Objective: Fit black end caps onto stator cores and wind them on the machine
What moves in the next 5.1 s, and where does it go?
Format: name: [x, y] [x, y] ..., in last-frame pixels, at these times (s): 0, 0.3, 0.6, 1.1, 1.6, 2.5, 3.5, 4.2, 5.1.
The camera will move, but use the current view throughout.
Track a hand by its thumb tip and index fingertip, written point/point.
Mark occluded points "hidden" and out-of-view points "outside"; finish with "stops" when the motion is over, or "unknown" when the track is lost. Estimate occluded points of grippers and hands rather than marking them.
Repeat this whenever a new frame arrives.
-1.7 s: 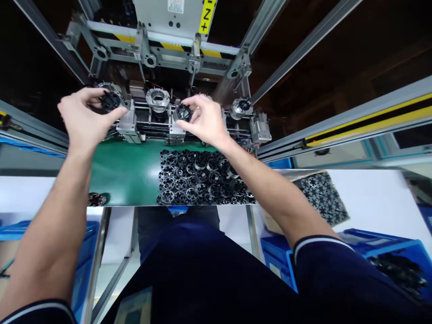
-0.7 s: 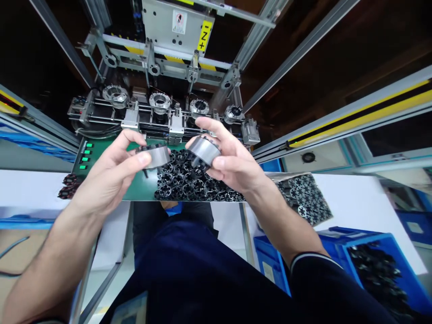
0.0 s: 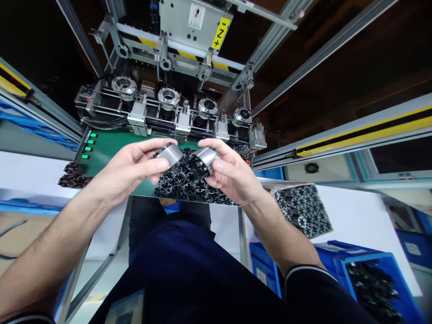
stator core with black end caps: [169, 155] [156, 136] [149, 111] [137, 108] [140, 139] hidden [118, 83] [129, 83] [121, 79]
stator core with black end caps: [205, 160] [193, 132] [189, 110] [187, 114] [178, 90] [170, 92] hidden hidden [167, 91]
left hand: [179, 172]/[178, 147] [161, 144]/[162, 128] [157, 116]/[154, 102] [147, 115]/[139, 100] [147, 145]/[139, 130] unknown
right hand: [207, 164]/[197, 145] [191, 140]/[194, 124] [184, 120]/[193, 106] [179, 123]/[186, 113] [171, 96]/[177, 81] [164, 105]/[168, 90] [120, 96]/[117, 78] [121, 90]/[124, 82] [160, 118]/[169, 91]

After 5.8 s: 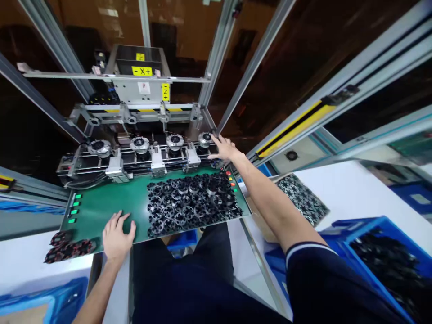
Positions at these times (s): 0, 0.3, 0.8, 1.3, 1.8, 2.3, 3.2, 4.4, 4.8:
steel stator core: hidden hidden hidden hidden hidden hidden hidden [280, 298] [275, 289]
steel stator core: hidden hidden hidden hidden hidden hidden hidden outside [278, 314]
black end cap with prongs: hidden hidden hidden hidden hidden hidden hidden outside [304, 322]
right hand: [205, 144]/[212, 129] [238, 177]/[235, 169] [231, 193]/[232, 188] [239, 192]/[242, 185] [393, 243]/[409, 240] [368, 246]/[384, 234] [411, 256]/[410, 250] [286, 316]/[299, 323] [277, 313]/[289, 315]

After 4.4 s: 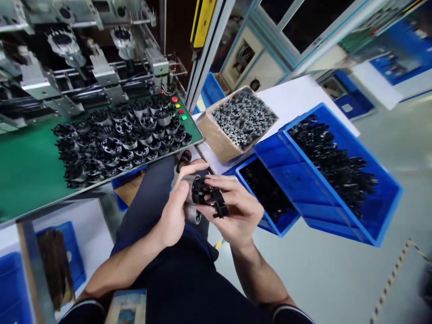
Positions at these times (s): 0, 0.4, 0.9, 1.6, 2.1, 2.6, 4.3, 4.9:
steel stator core: [189, 188] [190, 184] [190, 185] [167, 171] [168, 173] [170, 176] [176, 192] [185, 191]
steel stator core: [193, 215] [189, 205] [192, 206] [172, 189] [172, 190] [174, 194] [177, 205] [185, 205]
black end cap with prongs: [199, 189] [199, 187] [200, 186] [175, 170] [176, 172] [179, 175] hidden hidden
black end cap with prongs: [219, 205] [214, 202] [214, 193] [184, 191] [182, 195] [182, 196] hidden hidden
left hand: [184, 175]/[206, 169] [186, 180]/[208, 173] [186, 181]/[203, 176] [152, 157]/[176, 164] [155, 159]/[179, 167] [161, 163]/[180, 168] [179, 179]/[177, 187] [182, 180]/[189, 186]
right hand: [195, 203]/[205, 204] [191, 205]/[200, 201] [191, 199]/[202, 192] [180, 204]/[190, 190] [177, 209]/[182, 185] [177, 210]/[182, 187] [251, 189]/[251, 194] [242, 185]/[245, 184]

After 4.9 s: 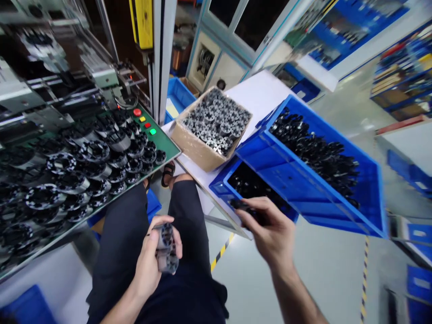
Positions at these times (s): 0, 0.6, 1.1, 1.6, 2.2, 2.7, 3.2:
steel stator core: [165, 238] [156, 242] [156, 247] [157, 249] [138, 240] [143, 240] [142, 244]
steel stator core: [168, 261] [163, 271] [160, 274] [160, 275] [151, 263] [150, 265] [148, 270]
black end cap with prongs: hidden [144, 241] [144, 249] [145, 250] hidden hidden hidden
black end cap: [239, 205] [168, 242] [168, 249] [169, 253] [149, 238] [152, 238] [153, 242]
black end cap: hidden [190, 256] [186, 259] [191, 259] [198, 263] [168, 259] [164, 267]
left hand: [157, 226]/[171, 224] [145, 234]/[173, 225] [154, 251]/[178, 229] [150, 257]/[179, 227] [151, 232]/[154, 226] [127, 233]/[158, 231] [135, 231]/[159, 230]
right hand: [234, 208]/[238, 204] [163, 264]/[164, 244] [164, 279]/[168, 245] [165, 280]/[169, 245] [189, 239]/[193, 260] [160, 284]/[167, 249] [165, 287]/[161, 257]

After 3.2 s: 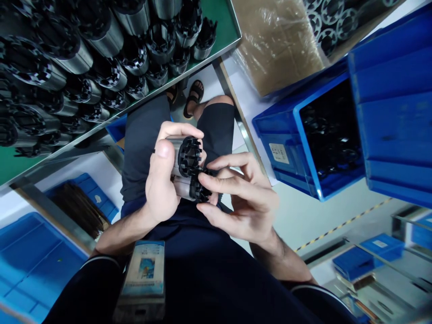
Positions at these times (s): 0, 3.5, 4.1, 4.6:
right hand: [195, 204]/[201, 176] outside outside outside

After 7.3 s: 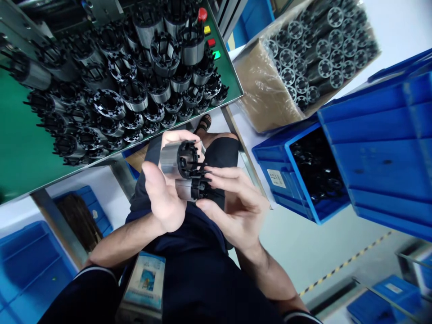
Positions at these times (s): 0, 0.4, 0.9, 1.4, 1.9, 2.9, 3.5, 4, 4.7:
steel stator core: [171, 159] [175, 156] [190, 167] [199, 174] [205, 179] [203, 169] [201, 177] [188, 166] [185, 159]
steel stator core: [184, 189] [189, 183] [186, 197] [196, 198] [204, 199] [207, 195] [202, 202] [195, 190] [195, 183]
black end cap with prongs: [189, 159] [191, 154] hidden hidden hidden hidden hidden hidden [177, 161]
black end cap: hidden hidden hidden hidden [350, 155] [233, 180] [214, 181] [199, 167] [199, 158]
black end cap: hidden hidden hidden hidden hidden [256, 213] [237, 208] [245, 192] [207, 184]
left hand: [138, 141]/[195, 145] [172, 158]/[193, 144] unknown
right hand: [195, 199]/[206, 180] [187, 199]/[198, 175] [183, 206]/[190, 179] [299, 154]/[294, 137] [344, 151]/[343, 139] [216, 202]/[236, 178] [207, 201]/[218, 185] [227, 182]/[218, 172] [203, 198]/[210, 174]

